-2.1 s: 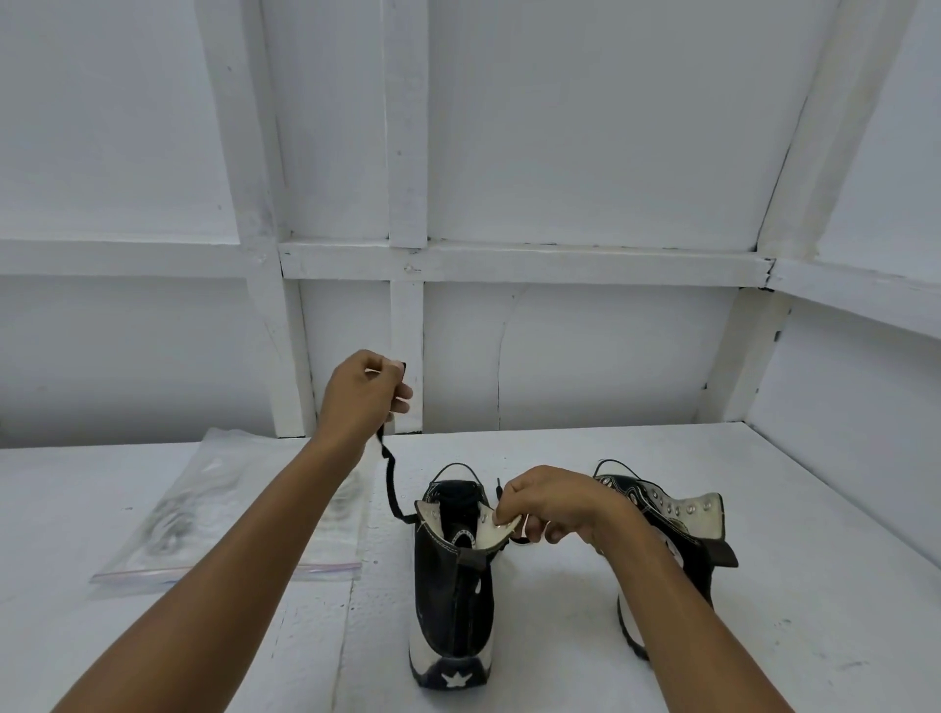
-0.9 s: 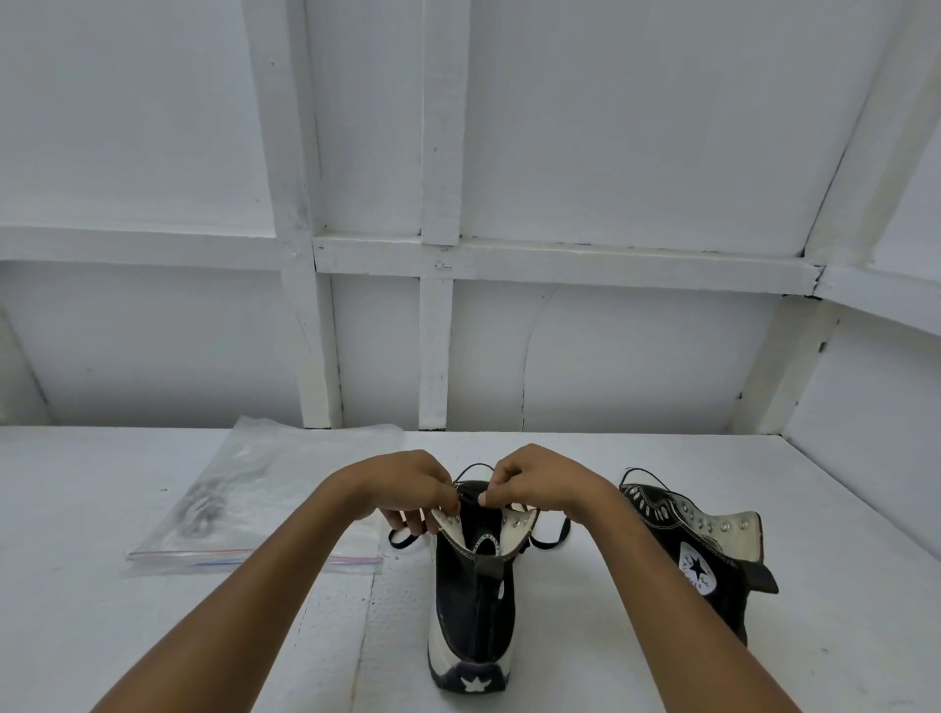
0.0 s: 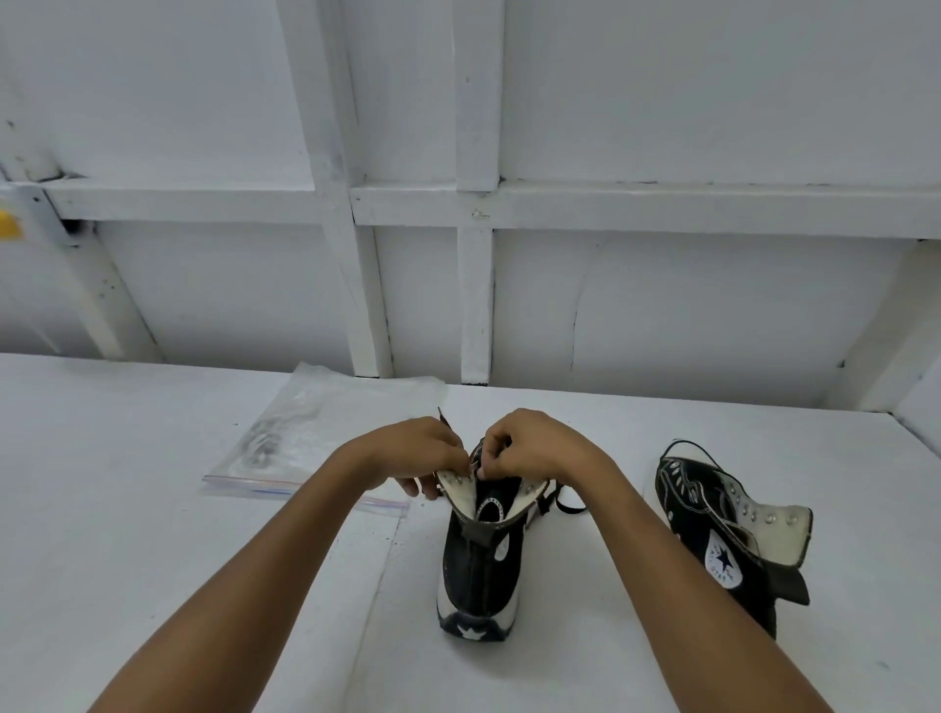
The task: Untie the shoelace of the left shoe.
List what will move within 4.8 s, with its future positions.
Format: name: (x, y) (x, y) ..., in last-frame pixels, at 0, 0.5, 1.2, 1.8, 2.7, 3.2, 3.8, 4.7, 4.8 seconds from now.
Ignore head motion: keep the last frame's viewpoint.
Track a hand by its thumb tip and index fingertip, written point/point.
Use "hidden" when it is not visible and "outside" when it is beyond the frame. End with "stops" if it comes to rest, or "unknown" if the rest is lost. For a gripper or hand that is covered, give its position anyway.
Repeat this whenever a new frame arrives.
black shoelace: (479, 463) (553, 468) (555, 470) (574, 457) (565, 519) (564, 524) (514, 442) (508, 421) (474, 409)
left hand: (462, 463)/(460, 478) (461, 465)/(462, 476) (463, 464)/(464, 477) (466, 464)/(463, 476) (511, 469)/(503, 468) (478, 422)/(469, 422) (507, 396)/(507, 413) (508, 390)/(506, 411) (505, 381)/(489, 392)
right hand: (486, 473)/(486, 473) (499, 414)/(514, 420) (492, 428)/(507, 434) (556, 386)/(555, 388) (529, 474)/(542, 473) (535, 480)/(544, 484) stops

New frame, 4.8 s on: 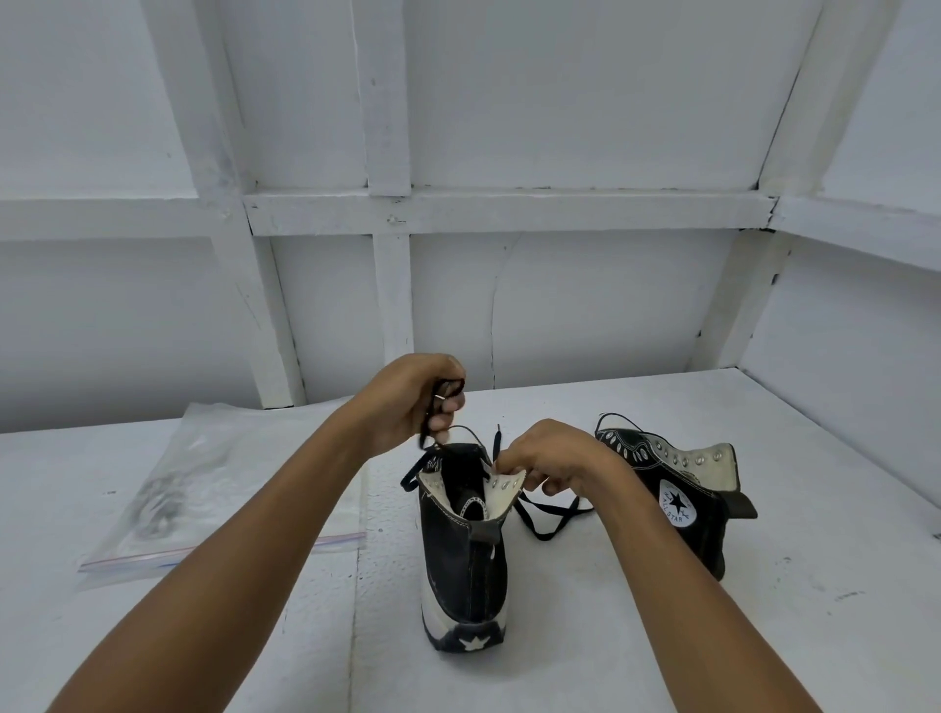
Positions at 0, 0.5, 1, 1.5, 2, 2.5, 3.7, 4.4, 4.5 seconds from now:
black shoelace: (435, 412) (495, 461) (379, 466) (452, 456) (441, 463) (473, 434) (516, 498) (532, 509) (535, 511)
left hand: (461, 378)/(450, 391) (484, 460)/(473, 467) (402, 361)/(397, 379) (437, 436)/(417, 461) (429, 471)/(422, 479) (428, 473)/(421, 476) (432, 473)/(424, 473) stops
right hand: (500, 473)/(514, 474) (500, 473)/(513, 475) (500, 473)/(514, 475) (467, 460)/(464, 449) (448, 479)/(446, 465) (467, 416)/(471, 419) (446, 463)/(455, 465) (457, 453)/(475, 454) (458, 479)/(467, 476)

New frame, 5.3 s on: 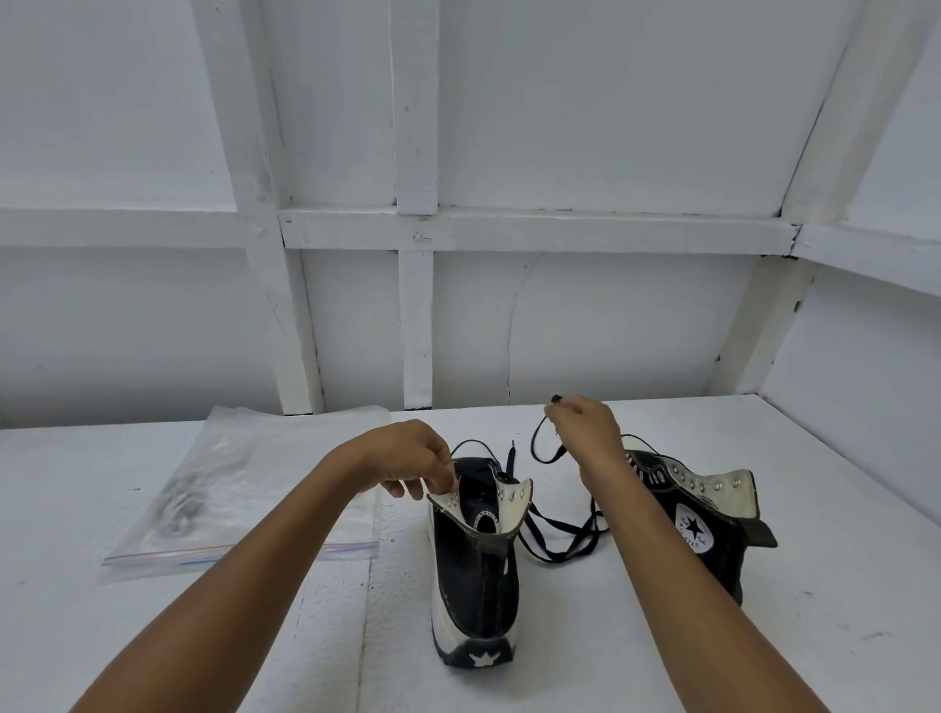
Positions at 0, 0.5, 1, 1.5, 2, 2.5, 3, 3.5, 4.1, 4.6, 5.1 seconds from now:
black shoelace: (565, 526) (557, 524) (555, 528) (544, 523) (487, 446) (546, 511) (497, 470) (489, 444) (408, 466) (467, 467) (473, 471)
left hand: (445, 485)/(447, 485) (462, 468)/(460, 464) (490, 475)/(480, 474) (481, 470)/(477, 469) (492, 417)/(480, 426) (496, 489)/(490, 487) (497, 455)/(478, 446) (479, 425)/(479, 435) (422, 410)/(402, 408) (454, 474)/(441, 487) (446, 471)/(440, 488)
right hand: (552, 412)/(553, 424) (490, 472)/(513, 481) (514, 486)/(526, 482) (510, 488)/(523, 484) (513, 491)/(522, 489) (510, 489)/(518, 487) (509, 491)/(514, 492) (510, 491)/(516, 492) (509, 491)/(519, 490) (477, 468)/(469, 457) (481, 479)/(477, 483)

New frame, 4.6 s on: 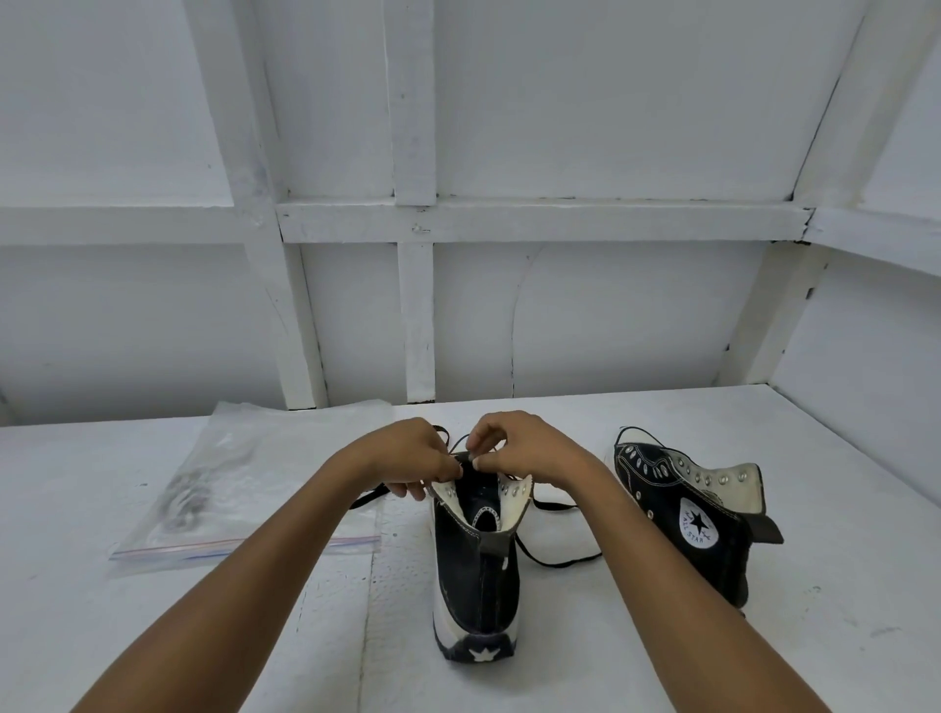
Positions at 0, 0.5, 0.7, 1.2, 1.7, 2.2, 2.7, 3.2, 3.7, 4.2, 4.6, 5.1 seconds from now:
black shoelace: (468, 462) (474, 466) (473, 465) (458, 470) (500, 428) (535, 501) (519, 468) (513, 450) (552, 526) (543, 525) (550, 510) (550, 531)
left hand: (455, 468)/(442, 482) (447, 466)/(440, 483) (448, 467)/(441, 482) (443, 471)/(445, 487) (442, 472)/(445, 489) (440, 474)/(441, 487) (439, 472)/(444, 488) (441, 473)/(447, 488) (442, 475)/(448, 489) (438, 474)/(446, 493) (436, 477)/(439, 492) (451, 468)/(445, 483)
right hand: (478, 463)/(470, 452) (483, 474)/(478, 478) (477, 468)/(473, 463) (455, 477)/(456, 472) (501, 401)/(501, 406) (468, 460)/(463, 465) (471, 432)/(475, 440) (485, 406)/(484, 413) (469, 477)/(475, 476) (493, 414)/(497, 425) (538, 393)/(529, 397) (482, 454)/(515, 467)

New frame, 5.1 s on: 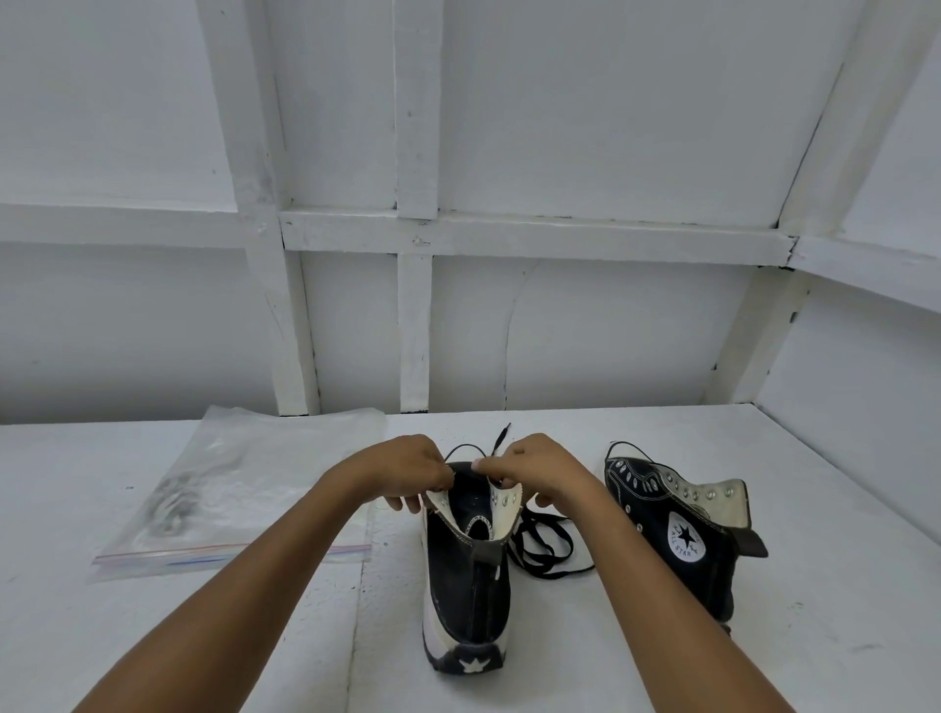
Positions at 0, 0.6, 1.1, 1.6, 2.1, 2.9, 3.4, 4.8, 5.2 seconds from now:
black shoelace: (541, 542) (540, 543) (544, 533) (543, 535) (486, 452) (435, 471) (459, 449) (405, 484) (400, 494)
left hand: (445, 478)/(438, 493) (486, 477)/(483, 476) (440, 440)/(443, 435) (484, 469)/(482, 473) (492, 431)/(488, 437) (496, 441)/(482, 435) (490, 409)/(489, 415) (412, 422)/(410, 417) (439, 471)/(431, 478)
right hand: (476, 465)/(508, 478) (510, 491)/(513, 485) (505, 487)/(509, 484) (509, 490)/(516, 485) (506, 487)/(511, 487) (507, 491)/(509, 489) (508, 489)/(506, 488) (497, 479)/(511, 479) (493, 470)/(497, 470)

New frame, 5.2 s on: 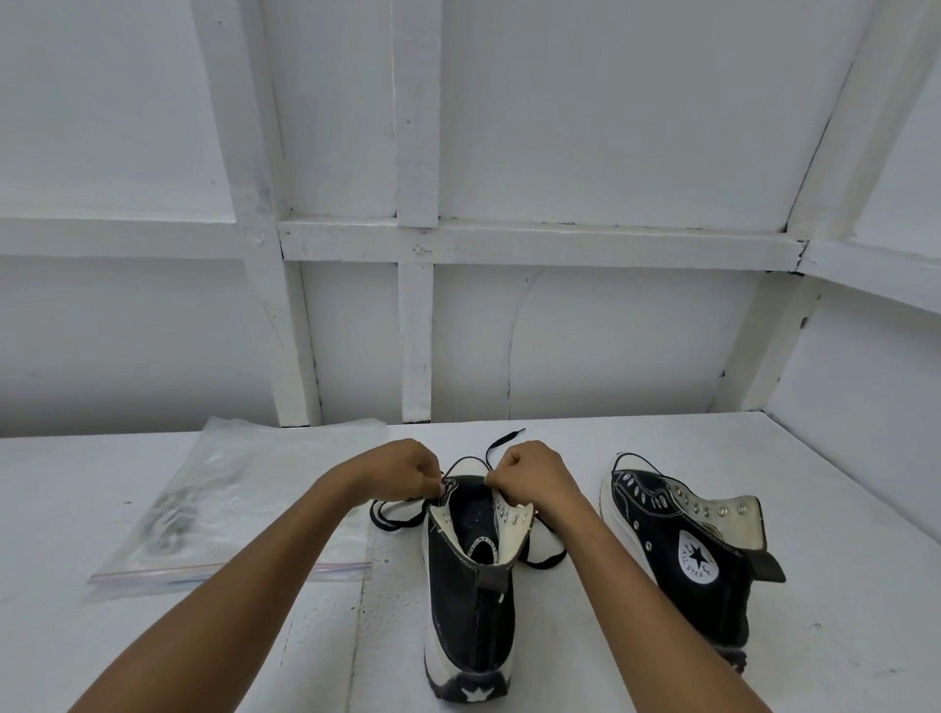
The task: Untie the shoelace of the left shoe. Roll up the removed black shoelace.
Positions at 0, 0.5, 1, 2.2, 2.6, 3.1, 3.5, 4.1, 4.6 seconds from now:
black shoelace: (400, 510) (408, 491) (404, 490) (398, 511) (396, 504) (390, 507) (387, 500) (378, 499) (372, 498)
left hand: (440, 486)/(433, 493) (435, 427)/(433, 434) (441, 443)/(439, 460) (435, 491)/(433, 496) (434, 428)/(423, 437) (427, 473)/(432, 478) (398, 415)/(394, 418) (428, 397)/(429, 403) (416, 373)/(418, 376)
right hand: (496, 484)/(500, 484) (497, 485)/(500, 490) (497, 487)/(505, 491) (493, 484)/(500, 490) (493, 484)/(499, 490) (492, 485)/(498, 491) (492, 487)/(497, 490) (435, 417)/(433, 401) (450, 401)/(436, 420)

